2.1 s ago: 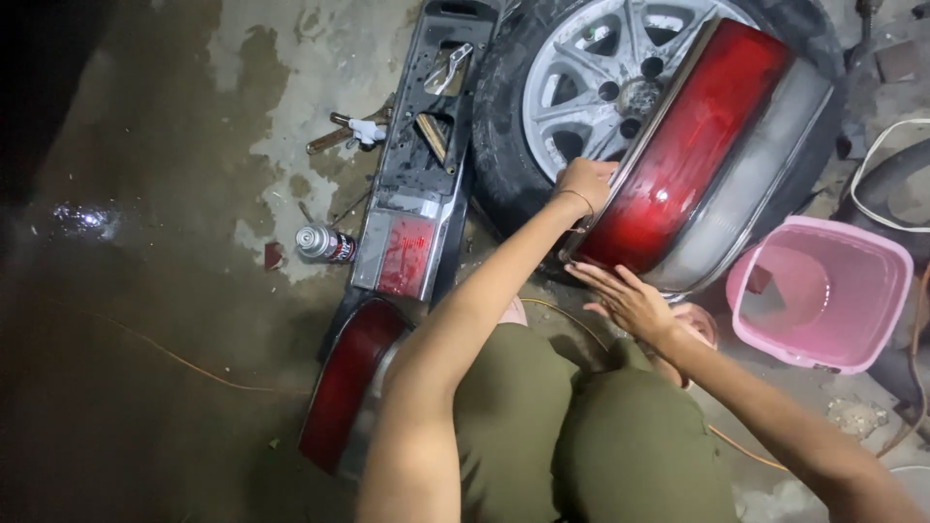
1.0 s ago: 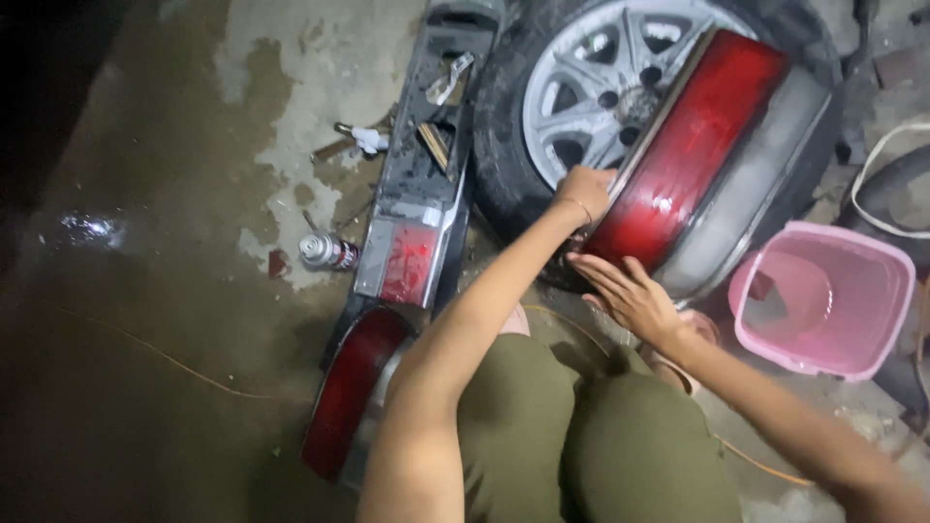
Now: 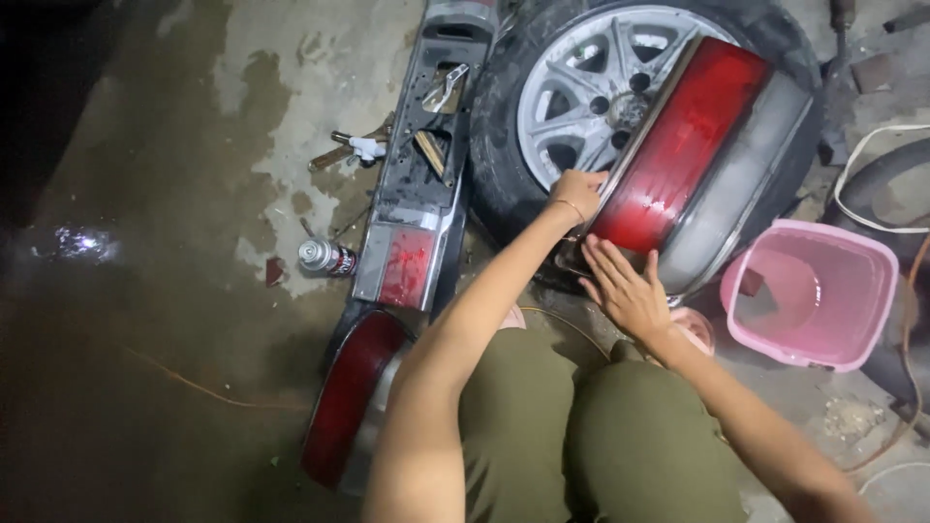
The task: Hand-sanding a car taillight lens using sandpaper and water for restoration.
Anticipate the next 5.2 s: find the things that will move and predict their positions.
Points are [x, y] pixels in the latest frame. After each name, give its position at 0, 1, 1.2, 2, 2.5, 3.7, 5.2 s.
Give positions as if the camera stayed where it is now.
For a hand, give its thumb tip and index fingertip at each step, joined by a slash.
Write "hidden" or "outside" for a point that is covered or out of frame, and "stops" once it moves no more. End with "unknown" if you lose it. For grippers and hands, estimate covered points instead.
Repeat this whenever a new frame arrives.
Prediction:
small gray sandpaper piece: hidden hidden [587, 289] [635, 211] hidden hidden [590, 254]
left hand: [595, 189]/[608, 175] [591, 204]/[605, 180] [592, 207]/[604, 182] [599, 210]/[608, 184] [600, 202]/[610, 182] [599, 209]/[608, 182] [594, 212]/[604, 183]
right hand: [582, 280]/[584, 244] [596, 304]/[581, 283] [594, 303]/[584, 292] [614, 243]/[633, 181] [591, 290]/[587, 251] [628, 301]/[591, 281] [585, 268]/[590, 230]

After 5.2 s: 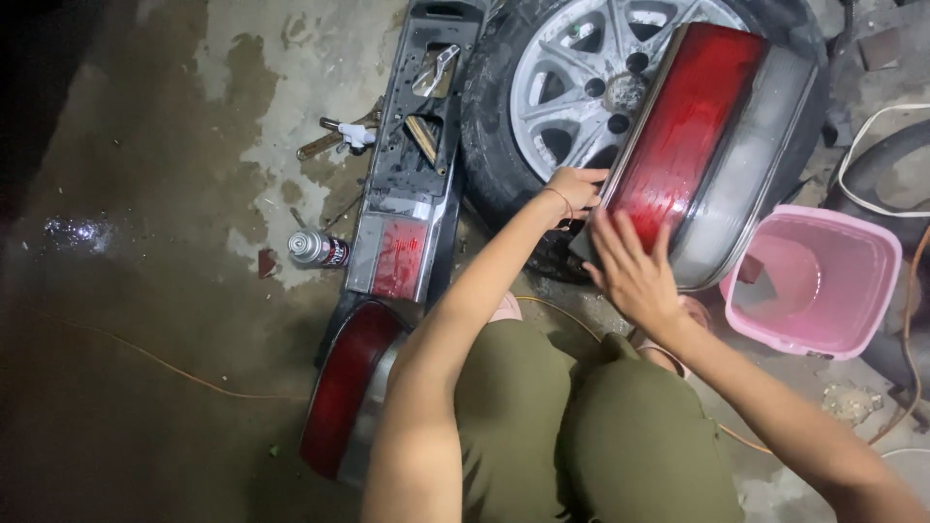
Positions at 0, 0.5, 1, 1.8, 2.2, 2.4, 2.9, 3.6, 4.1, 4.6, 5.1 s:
small gray sandpaper piece: [593, 247] [633, 267] [638, 278] [647, 294] [623, 288] [633, 290] hidden hidden [613, 238] [618, 240] [600, 261]
right hand: [587, 261]/[592, 222] [645, 278]/[628, 248] [666, 297]/[644, 266] [676, 291]/[634, 290] [641, 286]/[606, 273] [650, 290]/[615, 278] [657, 291]/[623, 277] [682, 293]/[634, 278] [623, 245]/[591, 226] [625, 252]/[600, 230] [620, 277]/[582, 263]

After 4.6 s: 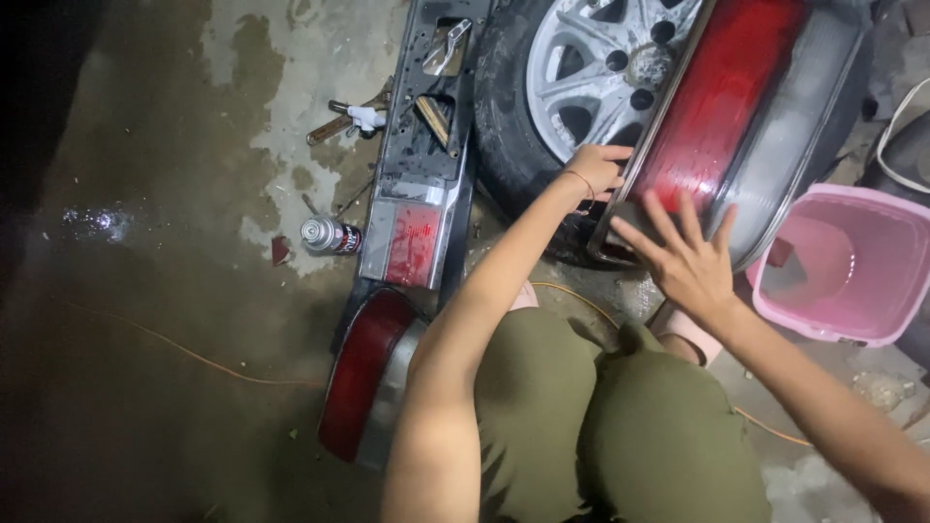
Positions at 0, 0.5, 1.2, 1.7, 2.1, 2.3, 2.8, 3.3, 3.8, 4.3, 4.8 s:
red and clear taillight with chrome trim: [740, 126] [728, 135] stops
small gray sandpaper piece: [635, 228] [615, 250] [616, 252] [617, 246] [683, 279] [661, 275] [666, 274] [682, 276] [642, 264] hidden hidden
right hand: [642, 240]/[617, 218] [637, 266]/[598, 252] [633, 265]/[596, 253] [618, 264]/[599, 239] [702, 283]/[657, 270] [691, 275]/[637, 268] [705, 275]/[649, 272] [706, 290]/[660, 273] [667, 271]/[622, 260] [627, 282]/[602, 251] [642, 277]/[626, 208]

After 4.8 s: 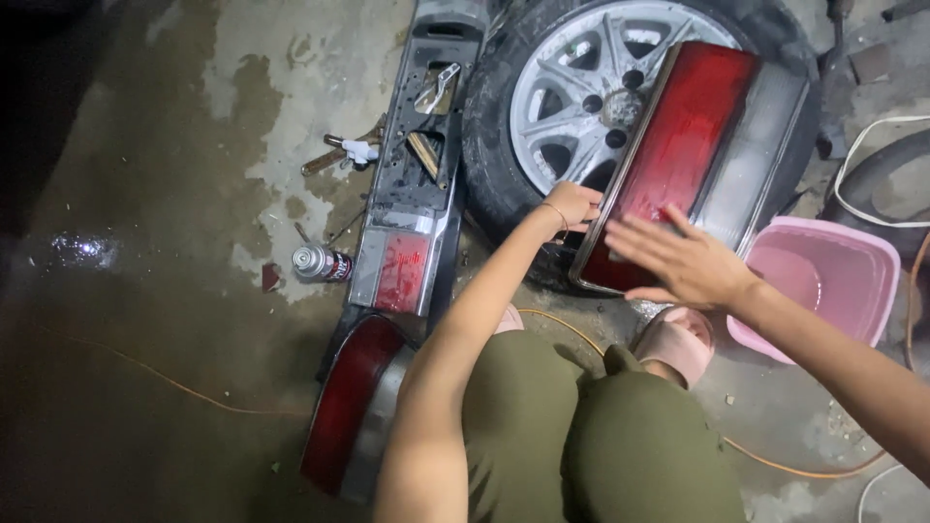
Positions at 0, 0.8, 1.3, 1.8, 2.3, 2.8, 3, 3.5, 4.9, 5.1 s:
red and clear taillight with chrome trim: [696, 171] [669, 191] [677, 196] [679, 190] [685, 191] [682, 189] [683, 193] [681, 184] stops
left hand: [597, 208]/[601, 194] [602, 189]/[588, 202] [597, 197]/[590, 213] [596, 197]/[589, 212] [599, 199]/[592, 211] [598, 201]/[594, 210] [599, 201]/[594, 212] [587, 200]/[588, 209] stops
right hand: [624, 301]/[606, 236] [638, 110]/[671, 68] [644, 126]/[680, 76] [641, 146]/[692, 105] [600, 201]/[641, 145] [599, 201]/[626, 144] [621, 120]/[653, 78] [600, 217]/[615, 158] [637, 161]/[643, 108] [615, 265]/[604, 214]

